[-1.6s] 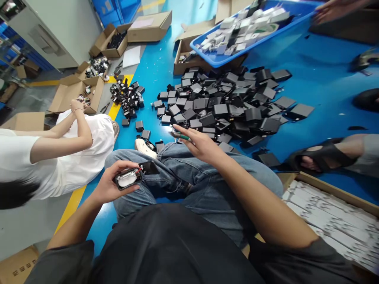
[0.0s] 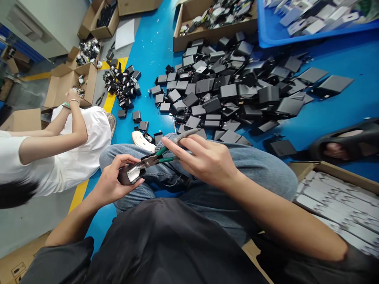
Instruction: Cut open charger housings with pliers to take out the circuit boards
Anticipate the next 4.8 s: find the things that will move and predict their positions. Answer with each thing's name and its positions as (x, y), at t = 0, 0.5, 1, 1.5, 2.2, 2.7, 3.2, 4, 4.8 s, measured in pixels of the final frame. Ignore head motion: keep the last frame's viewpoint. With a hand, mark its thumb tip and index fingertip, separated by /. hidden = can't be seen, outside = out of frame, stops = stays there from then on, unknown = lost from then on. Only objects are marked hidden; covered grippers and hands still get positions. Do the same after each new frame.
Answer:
green-handled pliers: (156, 158) (154, 158) (157, 166) (156, 168) (159, 178) (157, 199) (171, 143) (164, 141) (176, 130)
black charger housing: (130, 174) (132, 172) (135, 177) (137, 175) (140, 189) (137, 217) (137, 183) (138, 143) (123, 140)
charger circuit board: (134, 172) (135, 171) (139, 175) (141, 174) (143, 187) (140, 213) (154, 144) (148, 134) (129, 126)
left hand: (141, 181)/(136, 162) (142, 179)/(137, 160) (147, 184)/(141, 163) (149, 184)/(146, 166) (150, 196)/(150, 183) (139, 220)/(145, 206) unknown
right hand: (182, 150)/(162, 139) (179, 151)/(161, 141) (172, 155)/(164, 154) (171, 159)/(170, 159) (169, 169)/(171, 168) (165, 187)/(170, 187) (189, 142)/(191, 137) (167, 144)/(165, 139) (180, 132)/(178, 128)

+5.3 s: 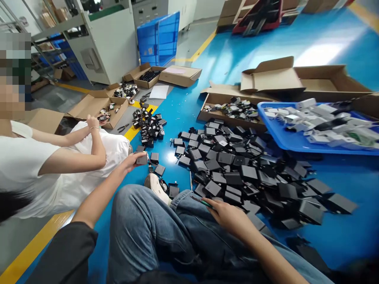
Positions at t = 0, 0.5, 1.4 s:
green-handled pliers: (203, 201) (203, 204) (189, 185)
black charger housing: (142, 159) (132, 131) (176, 170)
left hand: (146, 148)/(145, 150) (134, 121)/(134, 122) (189, 178)/(182, 163)
right hand: (210, 206)/(201, 199) (212, 208)/(199, 202) (199, 189)/(196, 188)

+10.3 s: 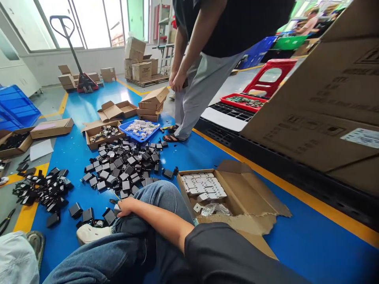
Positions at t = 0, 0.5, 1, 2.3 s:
right hand: (117, 218)/(119, 206) (116, 219)/(119, 206) (116, 227)/(115, 219) (116, 236)/(118, 229)

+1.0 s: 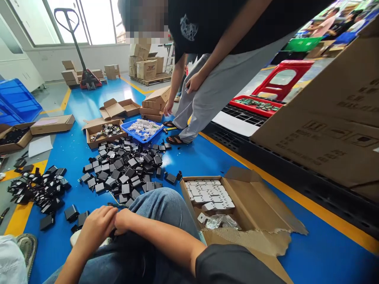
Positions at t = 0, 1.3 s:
left hand: (116, 218)/(120, 212) (109, 227)/(109, 219)
right hand: (112, 235)/(112, 226) (112, 246)/(115, 238)

